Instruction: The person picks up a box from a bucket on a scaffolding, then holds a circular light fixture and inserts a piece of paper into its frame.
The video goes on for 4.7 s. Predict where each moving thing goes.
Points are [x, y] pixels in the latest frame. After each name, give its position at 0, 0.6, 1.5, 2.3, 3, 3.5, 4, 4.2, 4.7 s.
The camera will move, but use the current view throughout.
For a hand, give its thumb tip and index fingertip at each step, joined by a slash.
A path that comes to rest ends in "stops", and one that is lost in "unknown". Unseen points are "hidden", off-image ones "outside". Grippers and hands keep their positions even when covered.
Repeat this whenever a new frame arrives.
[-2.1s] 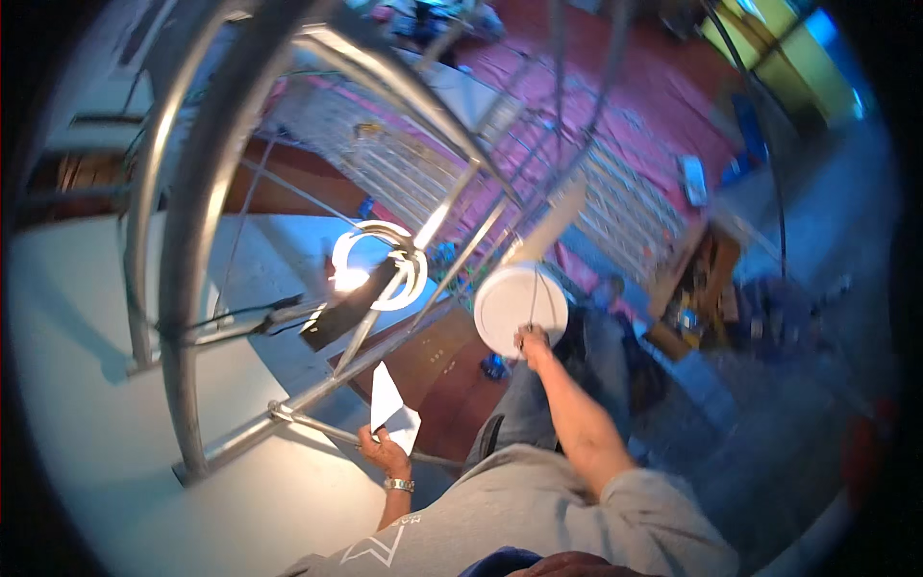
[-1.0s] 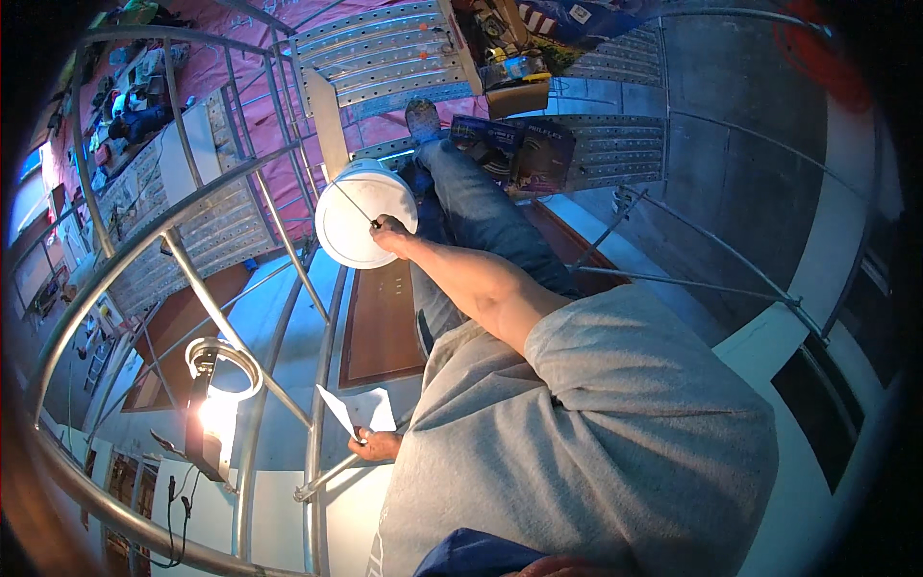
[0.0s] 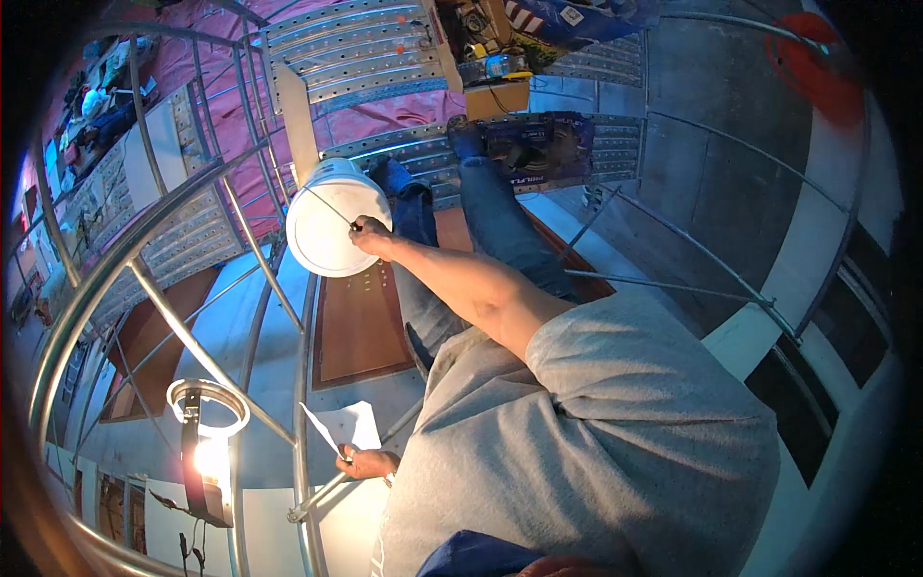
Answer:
white plastic bucket with lid: [339, 219] [340, 213] [350, 224] [385, 227] [374, 225] stops
white sheet of paper: [343, 427] [339, 423] [343, 438] [348, 461] [338, 466] [334, 484] [331, 486] [334, 476] [338, 482]
purple Philflex wire box with torn hole: [516, 149] [516, 149] [516, 149] [516, 149] [516, 149] [516, 149] [521, 146] [535, 142] [531, 147]
left hand: [342, 442]/[341, 444] [341, 441]/[340, 441] [351, 461]/[345, 457] [361, 480]/[349, 479] [340, 480]/[338, 482] [335, 500]/[335, 504] [327, 500]/[313, 512] [329, 483]/[320, 493] [342, 483]/[340, 489]
right hand: [349, 229]/[352, 226] [372, 199]/[377, 190] [380, 192]/[384, 191] [423, 193]/[417, 199] [462, 162]/[462, 153] [445, 150]/[441, 150] [490, 173]/[498, 163] [521, 172]/[523, 168] [562, 179]/[553, 170]

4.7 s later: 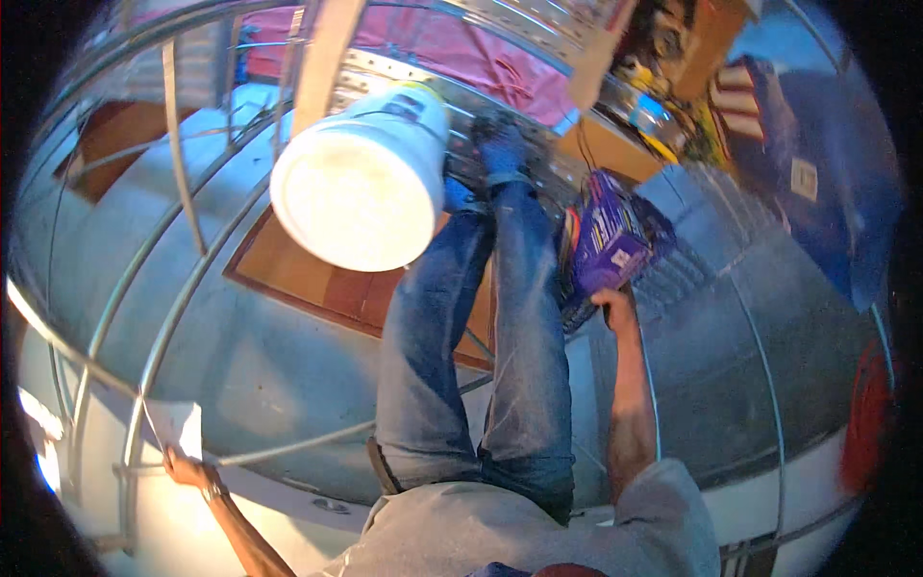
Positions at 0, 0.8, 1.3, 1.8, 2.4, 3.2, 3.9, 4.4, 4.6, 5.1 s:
white plastic bucket with lid: [363, 180] [363, 180] [363, 180] [363, 180] [363, 180] [336, 152] [371, 176] [400, 196] [397, 202] [407, 182]
white sheet of paper: [175, 428] [185, 402] [188, 407] [186, 410] [186, 405] [190, 386] [169, 385] [178, 396] [178, 402] [190, 394]
purple Philflex wire box with torn hole: [609, 238] [372, 204] [351, 229] [374, 222] [340, 239] [466, 258] stops
left hand: [176, 434]/[174, 434] [182, 428]/[182, 422] [184, 433]/[183, 428] [184, 433]/[184, 428] [183, 427]/[183, 423] [180, 408]/[180, 402] [158, 408]/[159, 405] [169, 421]/[165, 416] [171, 427]/[170, 423] [183, 413]/[183, 414]
right hand: [608, 297]/[607, 273] [363, 284]/[362, 249] [369, 192]/[372, 121] [399, 199]/[412, 139] [388, 218]/[402, 194] [479, 169]/[466, 157] [440, 196]/[442, 170] [532, 213]/[519, 208] [540, 210]/[526, 209] [549, 300]/[552, 294]

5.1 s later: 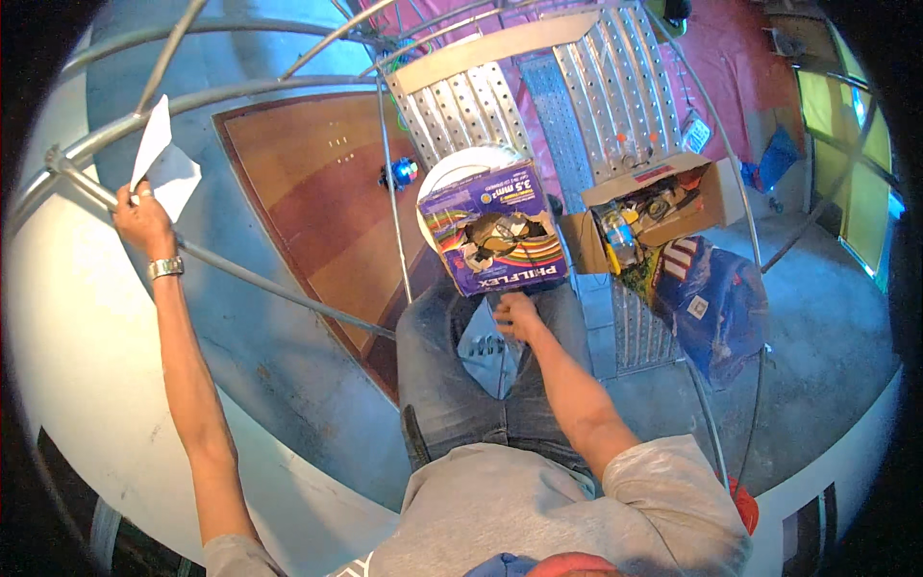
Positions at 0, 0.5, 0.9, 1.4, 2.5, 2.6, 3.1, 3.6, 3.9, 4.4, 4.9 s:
white sheet of paper: [166, 164] [165, 162] [174, 149] [180, 176] [183, 199] [181, 195] [158, 187] [157, 172] [153, 171] [317, 55] outside
left hand: [143, 177]/[137, 179] [149, 179]/[141, 184] [158, 168]/[152, 173] [155, 186]/[157, 195] [160, 209]/[158, 215] [159, 205]/[156, 211] [136, 200]/[135, 210] [136, 200]/[134, 199] [135, 198]/[130, 201] [288, 93]/[284, 81] outside
right hand: [503, 294]/[502, 294] [570, 250]/[567, 252] [608, 21]/outside unknown

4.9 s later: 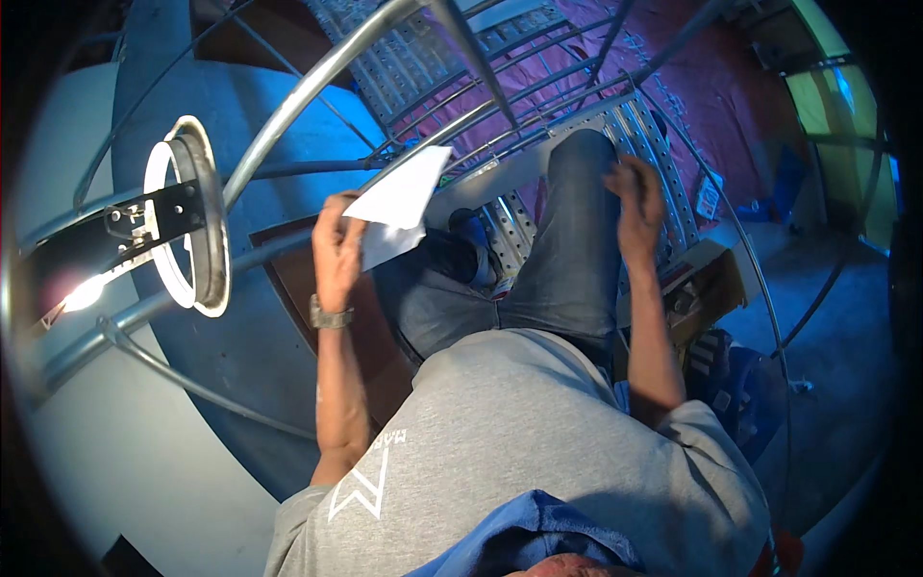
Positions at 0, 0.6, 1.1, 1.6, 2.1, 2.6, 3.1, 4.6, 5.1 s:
white sheet of paper: [397, 205] [304, 148] [324, 154] [325, 169] [337, 172] [324, 164] [311, 147] [324, 120] [455, 175]
flat dark rectangular object: hidden hidden hidden hidden hidden [680, 394] [672, 324] hidden hidden
left hand: [367, 210]/[364, 204] [286, 185]/[275, 176] [265, 176]/[266, 164] [280, 190]/[262, 185] [291, 186]/[280, 182] [281, 188]/[265, 180] [264, 168]/[258, 158] [286, 163]/[276, 155] [399, 176]/[410, 154]
right hand: [621, 178]/[618, 164] [598, 374]/[593, 365] [587, 380]/[597, 366] [580, 401]/[579, 394] [572, 457]/[574, 452] [689, 425]/[689, 426] [669, 337]/[667, 340] [632, 312]/[633, 311] [581, 115]/[562, 90]

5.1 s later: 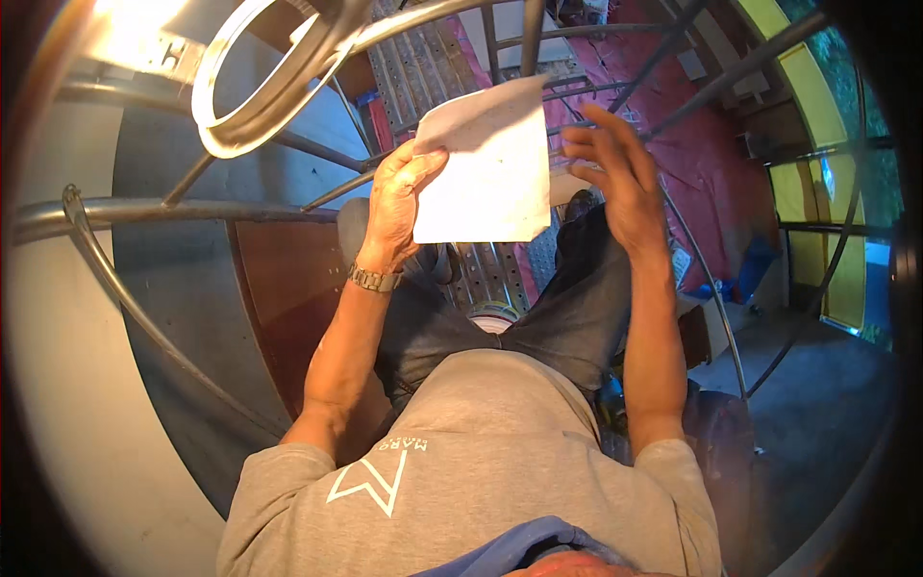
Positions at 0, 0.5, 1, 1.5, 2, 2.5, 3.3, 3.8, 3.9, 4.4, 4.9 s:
white sheet of paper: [483, 163] [453, 158] [422, 122] [396, 84] [378, 67] [389, 74] [403, 74] [389, 81] [393, 81] [398, 77] [405, 59]
round light fixture with lit bulb: [245, 61] [245, 61] [245, 61] [245, 61] [245, 61] [343, 24] [312, 44] [292, 62] [282, 42] stops
left hand: [434, 150]/[447, 136] [399, 142]/[420, 134] [355, 116]/[373, 123] [335, 93]/[340, 78] [325, 89]/[317, 72] [228, 102]/[238, 59] [240, 91]/[238, 55] [232, 112]/[237, 70] [248, 121]/[250, 91] [162, 528]/[47, 403] [207, 528]/[113, 507]
right hand: [607, 132]/[591, 114] [481, 68]/[474, 82] outside outside outside outside [424, 2]/outside [395, 10]/outside [400, 21]/outside [422, 5]/outside outside

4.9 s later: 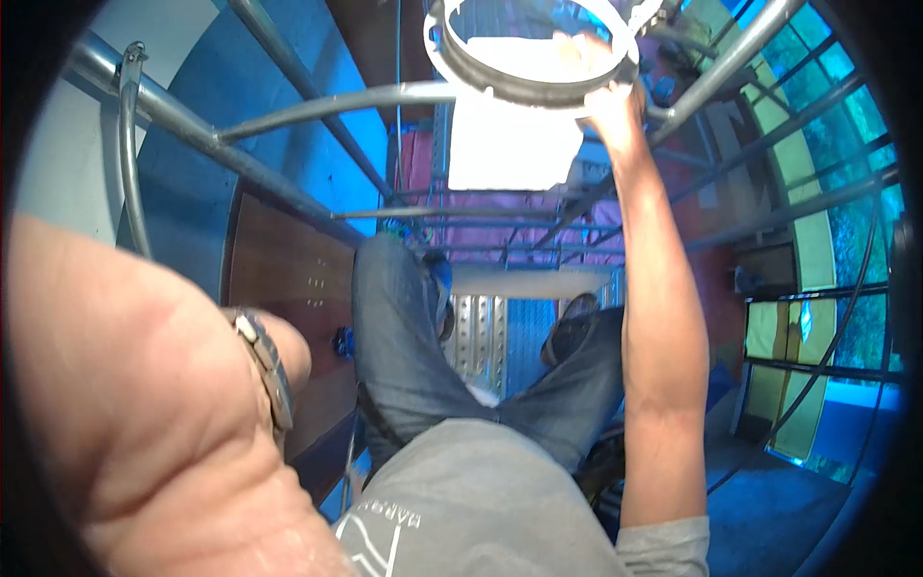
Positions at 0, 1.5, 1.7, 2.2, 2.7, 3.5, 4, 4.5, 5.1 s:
white sheet of paper: [515, 127] [504, 131] [507, 133] [510, 138] [512, 149] [510, 150] stops
right hand: [558, 72]/[566, 35] [544, 93]/[574, 30] [542, 95]/[577, 19] [545, 96]/[584, 16] [546, 98]/[578, 16] [549, 96]/[580, 17] [545, 91]/[577, 9] [537, 92]/[567, 7] [536, 92]/[566, 10]

